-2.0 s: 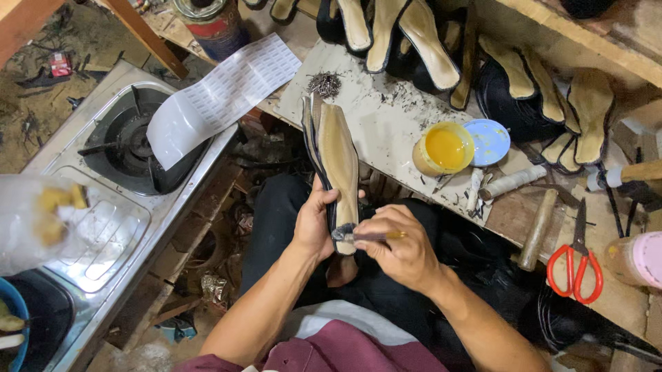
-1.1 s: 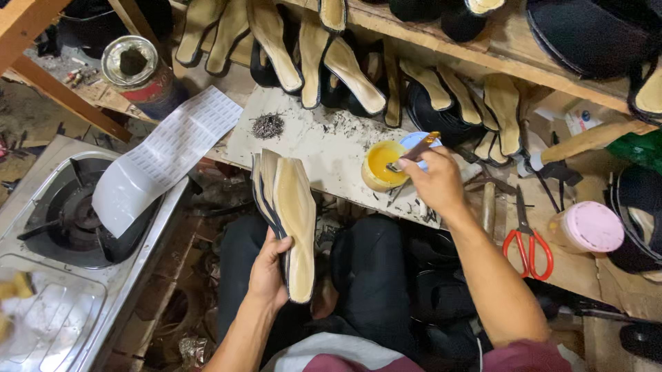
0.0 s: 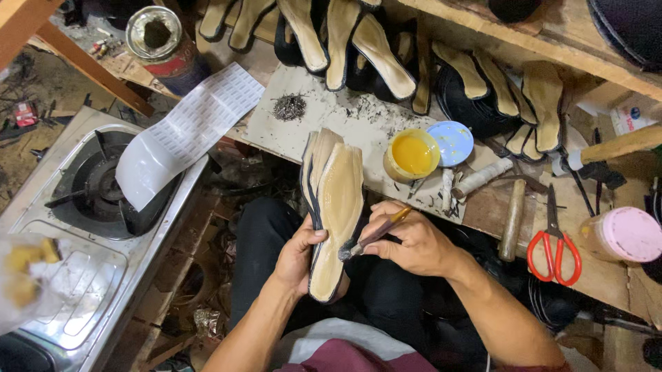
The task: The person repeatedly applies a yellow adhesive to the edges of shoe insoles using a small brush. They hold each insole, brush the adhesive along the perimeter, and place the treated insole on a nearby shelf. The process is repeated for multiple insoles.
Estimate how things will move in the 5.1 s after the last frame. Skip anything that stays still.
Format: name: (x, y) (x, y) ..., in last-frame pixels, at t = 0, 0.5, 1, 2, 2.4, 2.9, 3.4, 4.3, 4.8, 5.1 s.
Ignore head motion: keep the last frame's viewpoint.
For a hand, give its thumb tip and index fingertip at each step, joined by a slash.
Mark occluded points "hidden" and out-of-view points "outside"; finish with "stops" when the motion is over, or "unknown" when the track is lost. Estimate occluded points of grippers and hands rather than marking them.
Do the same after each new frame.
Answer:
small glue brush with purple and yellow handle: (376, 234) (420, 179) (374, 205) (364, 224) (434, 143) (401, 185) (393, 206) (384, 202) (385, 257) (380, 221)
stack of tan insoles with black edges: (323, 210) (330, 210) (333, 216) (288, 185) (283, 186) (301, 176) (296, 171) (310, 179) (292, 171) (315, 184)
tan insole with black edge: (337, 219) (343, 224) (344, 229) (301, 189) (299, 190) (316, 181) (312, 176) (327, 184) (308, 175) (332, 192)
left hand: (323, 236)/(337, 201) (334, 245)/(342, 207) (337, 247)/(343, 211) (299, 211)/(296, 174) (293, 210)/(289, 171) (311, 201)/(310, 163) (312, 201)/(303, 163) (321, 204)/(318, 167) (308, 199)/(300, 160) (324, 216)/(322, 174)
right hand: (371, 246)/(369, 236) (394, 188)/(394, 179) (357, 217)/(358, 207) (358, 238)/(358, 228) (420, 154)/(427, 147) (381, 200)/(378, 190) (366, 219)/(366, 208) (363, 210)/(365, 198) (365, 266)/(363, 250) (365, 222)/(367, 207)

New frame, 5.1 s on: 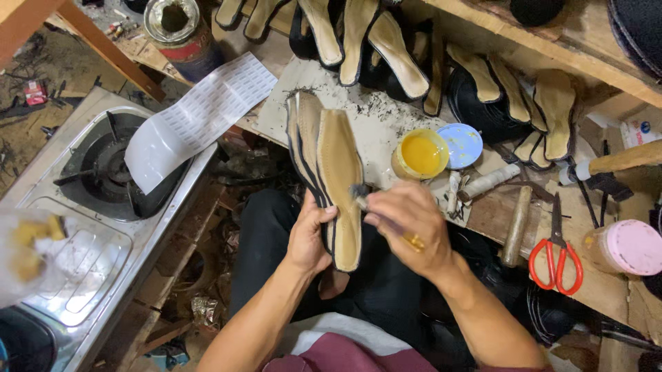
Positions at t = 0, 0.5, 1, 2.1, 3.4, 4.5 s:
small glue brush with purple and yellow handle: (388, 218) (421, 207) (428, 221) (628, 177) (421, 192) (422, 249)
stack of tan insoles with black edges: (323, 178) (328, 190) (302, 170) (311, 190) (283, 191) (306, 295)
tan insole with black edge: (340, 186) (344, 201) (323, 176) (627, 18) (578, 9) (578, 9)
tan insole with black edge: hidden hidden hidden (320, 188) (292, 186) (312, 294)
left hand: (330, 210)/(330, 169) (328, 225)/(339, 185) (316, 207)/(314, 166) (329, 213)/(325, 174) (302, 208)/(314, 183) (310, 294)/(327, 271)
right hand: (372, 219)/(375, 203) (388, 215)/(395, 199) (406, 220)/(408, 204) (570, 176)/(655, 157) (405, 201)/(429, 165) (412, 252)/(405, 237)

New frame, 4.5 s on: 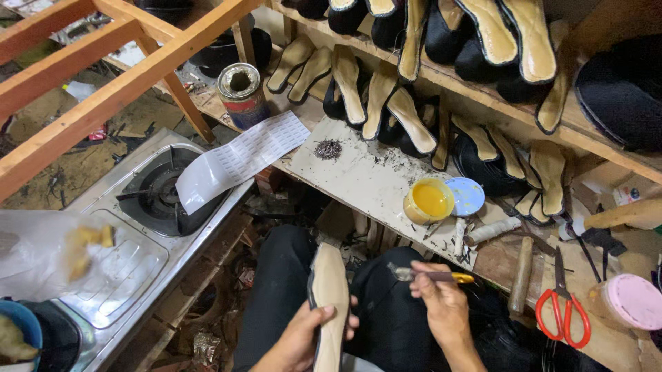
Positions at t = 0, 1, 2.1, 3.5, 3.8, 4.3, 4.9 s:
small glue brush with purple and yellow handle: (431, 276) (446, 181) (419, 175) (445, 187) (437, 179) (442, 186) (421, 186)
stack of tan insoles with black edges: (326, 308) (326, 259) (357, 238) (311, 208) (328, 224) (342, 228) (346, 230)
tan insole with black edge: (331, 307) (332, 259) (362, 239) (318, 207) (335, 224) (349, 230) (352, 232)
left hand: (331, 304)/(345, 290) (331, 253)/(342, 248) (359, 240)/(367, 219) (312, 203)/(319, 189) (324, 219)/(333, 203) (334, 223)/(350, 210) (339, 222)/(358, 209)
right hand: (423, 277)/(417, 266) (435, 184)/(440, 182) (398, 180)/(403, 174) (422, 193)/(427, 188) (430, 181)/(433, 180) (425, 194)/(421, 189) (398, 195)/(400, 189)

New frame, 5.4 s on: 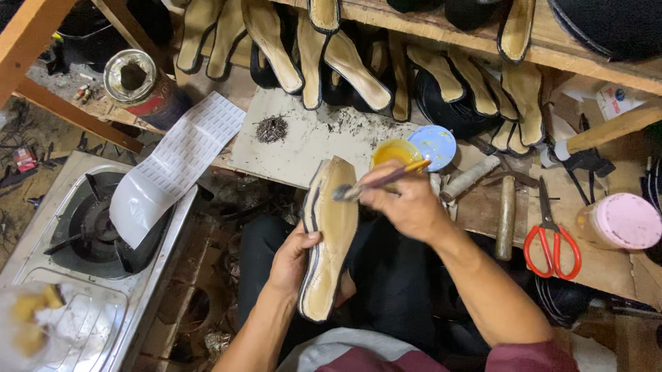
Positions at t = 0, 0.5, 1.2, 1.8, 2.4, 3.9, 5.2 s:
small glue brush with purple and yellow handle: (383, 180) (367, 212) (359, 243) (355, 239) (368, 253) outside outside
stack of tan insoles with black edges: (325, 239) (309, 213) (291, 190) (291, 200) (275, 191) (237, 246) (244, 248)
tan insole with black edge: (332, 239) (317, 212) (302, 188) (301, 198) (292, 191) (607, 39) outside
left hand: (313, 237)/(329, 207) (297, 208)/(307, 182) (283, 187)/(286, 161) (286, 195)/(290, 171) (279, 200)/(262, 167) (215, 242)/(235, 214) (215, 224)/(247, 203)
right hand: (366, 196)/(367, 186) (341, 235)/(340, 223) (338, 254)/(337, 238) (326, 258)/(330, 245) (360, 262)/(367, 235) (602, 173)/outside (650, 28)/outside

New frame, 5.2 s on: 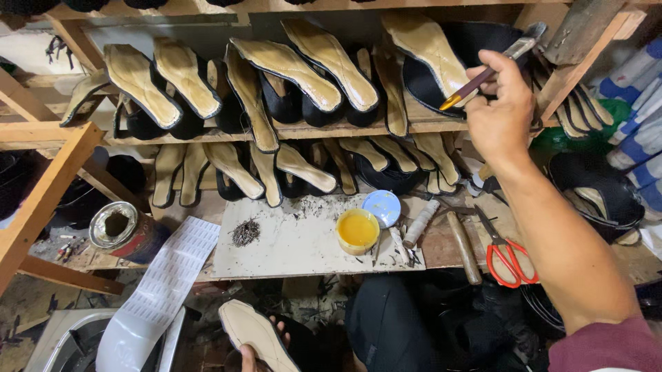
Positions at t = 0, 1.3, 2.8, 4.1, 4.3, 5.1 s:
small glue brush with purple and yellow handle: (492, 69) (468, 61) (531, 107) (519, 54) (521, 50) (381, 222)
stack of tan insoles with black edges: (257, 338) (255, 338) (258, 340) (259, 339) (259, 339) (314, 282)
tan insole with black edge: (429, 57) (402, 59) (447, 76) (423, 58) (427, 59) (453, 71)
left hand: (226, 319)/(249, 295) (222, 319)/(250, 291) (225, 324)/(248, 297) (227, 322)/(245, 295) (225, 324)/(245, 293) (309, 265)/(315, 240)
right hand: (472, 92)/(484, 55) (450, 75)/(460, 34) (501, 120)/(526, 87) (490, 61)/(509, 22) (499, 55)/(508, 27) (372, 229)/(370, 219)

